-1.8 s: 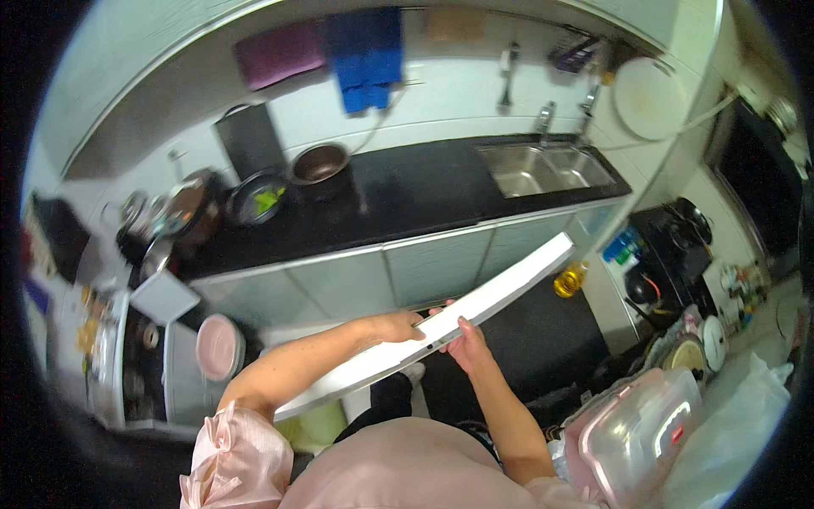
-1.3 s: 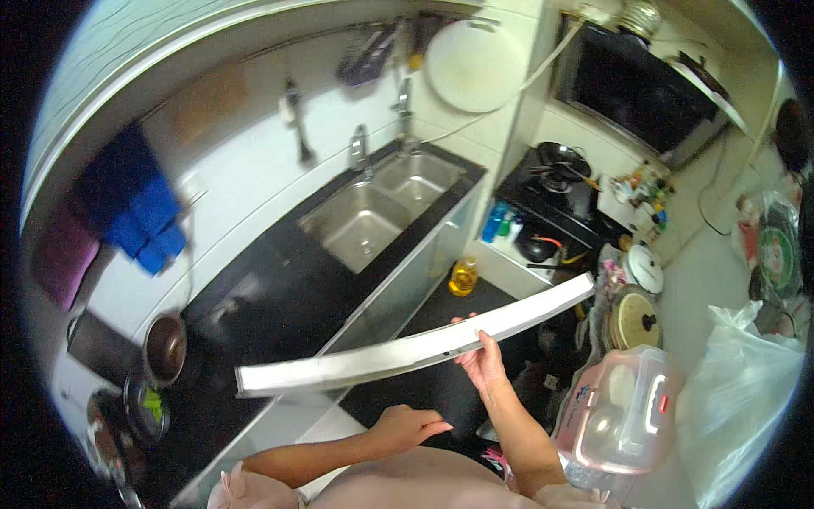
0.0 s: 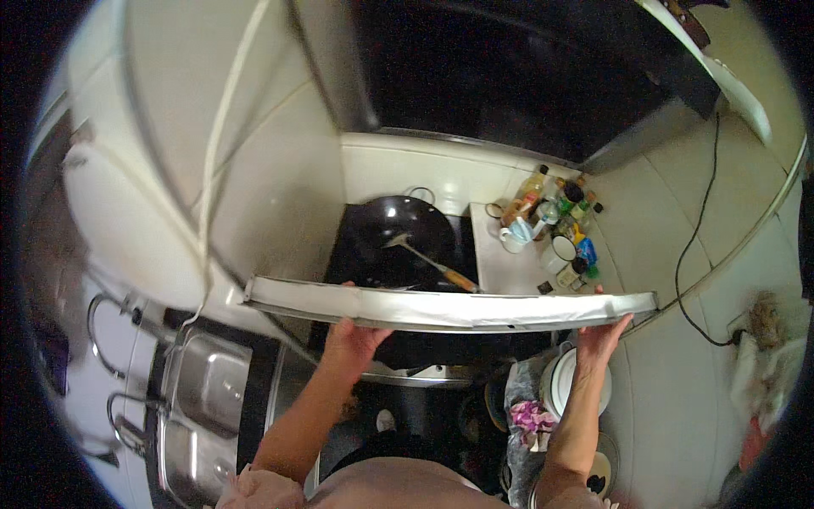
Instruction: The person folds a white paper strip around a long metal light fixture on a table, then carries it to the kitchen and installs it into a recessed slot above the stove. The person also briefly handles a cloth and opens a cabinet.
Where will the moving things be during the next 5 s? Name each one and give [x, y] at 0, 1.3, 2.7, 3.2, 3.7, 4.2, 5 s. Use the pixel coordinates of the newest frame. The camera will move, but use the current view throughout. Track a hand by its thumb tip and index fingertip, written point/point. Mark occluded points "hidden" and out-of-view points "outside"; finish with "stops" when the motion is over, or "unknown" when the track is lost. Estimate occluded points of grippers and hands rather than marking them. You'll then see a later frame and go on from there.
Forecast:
long metal tray lined with white paper: [464, 312] [485, 173] [469, 164] [469, 162] [467, 157] [478, 158] [465, 156]
left hand: [349, 312]/[357, 287] [346, 171]/[353, 168] [360, 152]/[349, 144] [358, 148]/[349, 139] [353, 140]/[349, 133] [344, 139]/[342, 135] [345, 140]/[344, 138]
right hand: [634, 312]/[614, 293] [577, 187]/[565, 186] [597, 193]/[590, 192] [596, 195]/[588, 194] [591, 189]/[582, 188] [579, 181]/[568, 178] [576, 179]/[563, 175]

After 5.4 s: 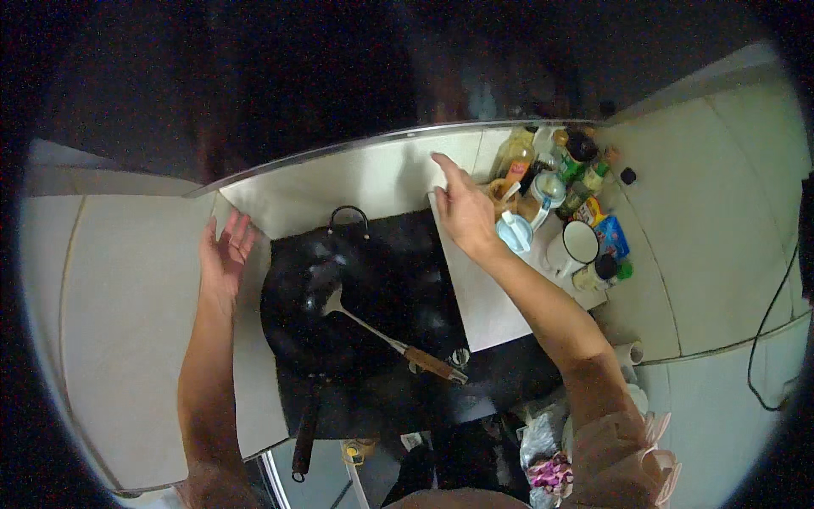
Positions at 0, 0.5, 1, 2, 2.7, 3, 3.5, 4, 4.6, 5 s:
left hand: [211, 218]/[232, 215] [260, 284]/[273, 269] [269, 315]/[287, 296] [312, 422]/[333, 393] [255, 191]/[262, 183] [259, 175]/[261, 172] [249, 175]/[254, 158] [325, 153]/[343, 157] [337, 150]/[349, 151] [341, 152]/[352, 149]
right hand: [442, 189]/[439, 157] [432, 179]/[422, 135] [422, 191]/[423, 145] [419, 183]/[420, 147] [566, 133]/[546, 128] [582, 124]/[560, 117] [580, 129]/[558, 118] [457, 184]/[462, 154] [431, 164]/[429, 145] [430, 164]/[427, 145]

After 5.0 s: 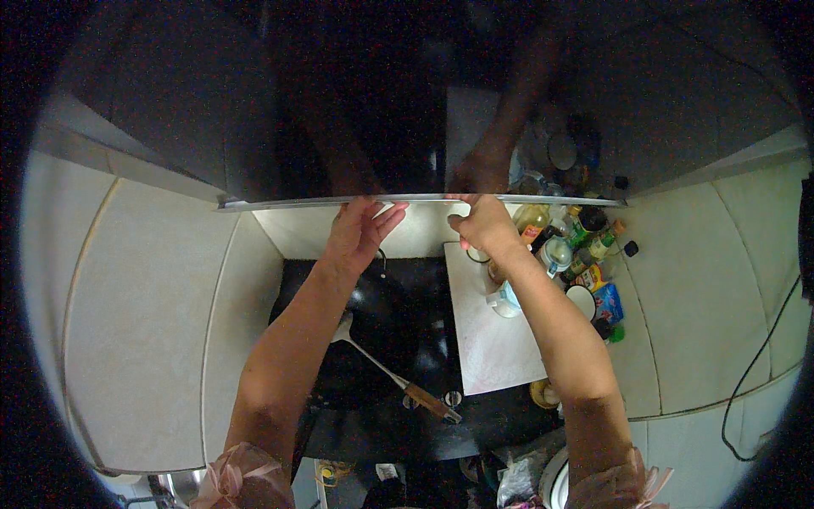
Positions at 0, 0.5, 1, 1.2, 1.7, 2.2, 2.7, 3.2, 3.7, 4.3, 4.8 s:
long metal tray lined with white paper: [430, 197] [430, 198] [430, 198] [431, 197] [435, 196] [462, 197] [436, 197] [406, 196] [406, 196] hidden hidden
left hand: [371, 196]/[381, 194] [371, 196]/[379, 196] [372, 195]/[377, 200] [371, 195]/[379, 200] [365, 199]/[376, 199] [247, 204]/[257, 197] [244, 200]/[257, 198] [374, 382]/[382, 362] outside unknown
right hand: [453, 221]/[451, 201] [455, 216]/[445, 200] [454, 213]/[448, 196] [457, 212]/[448, 197] [486, 210]/[482, 203] [596, 198]/[578, 194] [604, 190]/[587, 189] [594, 209]/[578, 205] [383, 466]/[370, 468] unknown

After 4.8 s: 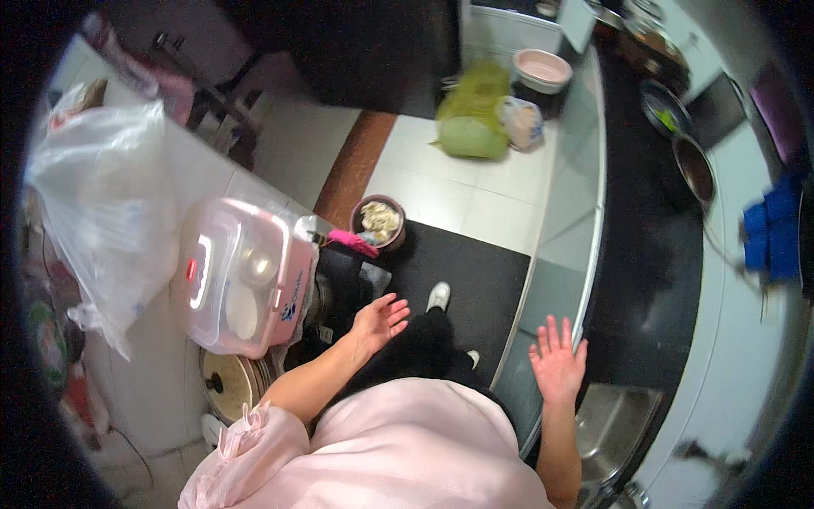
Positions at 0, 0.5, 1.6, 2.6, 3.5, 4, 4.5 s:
stained cream cloth: [379, 220] [379, 220] [384, 229] [354, 200] [338, 181] [344, 170] [346, 165]
left hand: [389, 297]/[396, 296] [385, 238]/[389, 237] [375, 240]/[378, 243] [374, 221]/[373, 221] [339, 158]/[333, 157] [356, 175]/[351, 173] [339, 189]/[339, 189]
right hand: [587, 339]/[566, 318] [433, 222]/[429, 227] [454, 195]/[453, 202] [392, 185]/[390, 189] [343, 169]/[347, 174] [354, 132]/[349, 139] [345, 135]/[348, 139]

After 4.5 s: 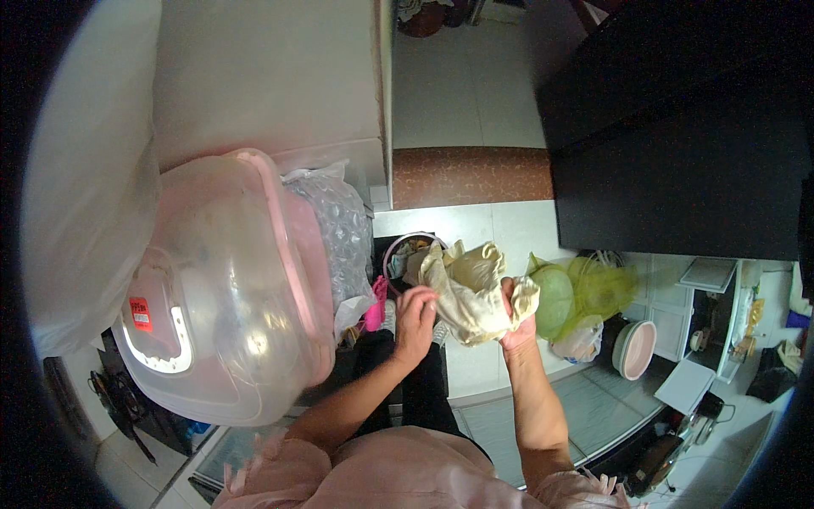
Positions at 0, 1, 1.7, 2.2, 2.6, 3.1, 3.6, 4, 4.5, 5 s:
stained cream cloth: [473, 293] [456, 283] [438, 289] [447, 286] [452, 290] [428, 302] [436, 291] [423, 326] [409, 343] [416, 263]
left hand: [436, 304]/[435, 298] [447, 282]/[486, 280] [427, 269]/[455, 262] [392, 280]/[452, 279] [406, 259]/[431, 244] [419, 334]/[419, 309] [405, 302]/[420, 295] [384, 323]/[413, 312] [347, 354]/[360, 323] [411, 261]/[407, 255]
right hand: [518, 280]/[512, 292] [483, 298]/[478, 288] [428, 320]/[439, 316] [463, 265]/[466, 276] [420, 300]/[431, 307] [441, 289]/[424, 301] [417, 347]/[422, 314] [514, 364]/[484, 358] [537, 368]/[519, 368] [559, 346]/[543, 347]

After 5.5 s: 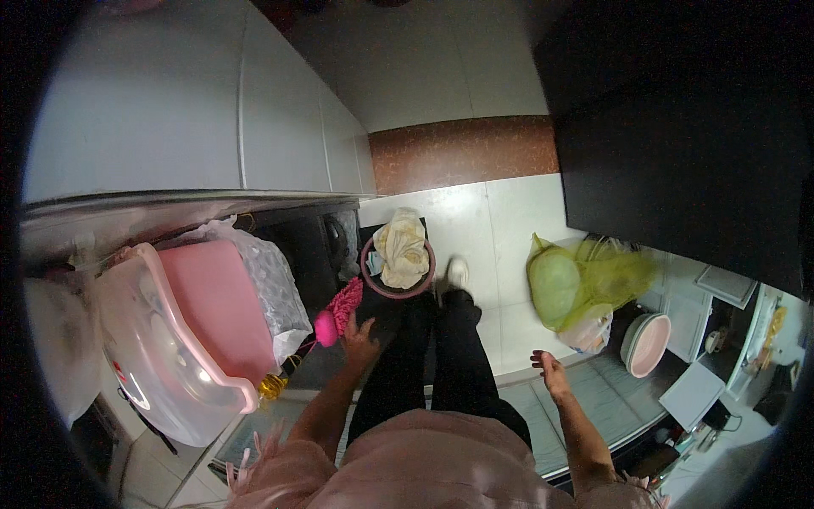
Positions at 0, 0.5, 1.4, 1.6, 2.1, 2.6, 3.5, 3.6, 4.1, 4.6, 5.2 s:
white cabinet door: [692, 396] [692, 396] [692, 396] [692, 396] [692, 396] [694, 380] [710, 352] stops
left hand: [377, 339]/[373, 318] [384, 323]/[381, 302] [396, 279]/[397, 268] [472, 295]/[473, 282] [664, 318]/[680, 302] [714, 311]/[726, 302] [549, 329]/[547, 318] [533, 338]/[529, 327] [508, 360]/[503, 351] [498, 390]/[500, 376] [466, 343]/[467, 329]
right hand: [545, 354]/[533, 355] [530, 343]/[529, 346] [576, 388]/[574, 384] [561, 414]/[559, 410] [661, 434]/[664, 432] [674, 394]/[680, 393] [710, 310]/[704, 336] [712, 310]/[702, 330] [726, 302]/[721, 302] [725, 310]/[716, 313] [677, 329]/[675, 315]

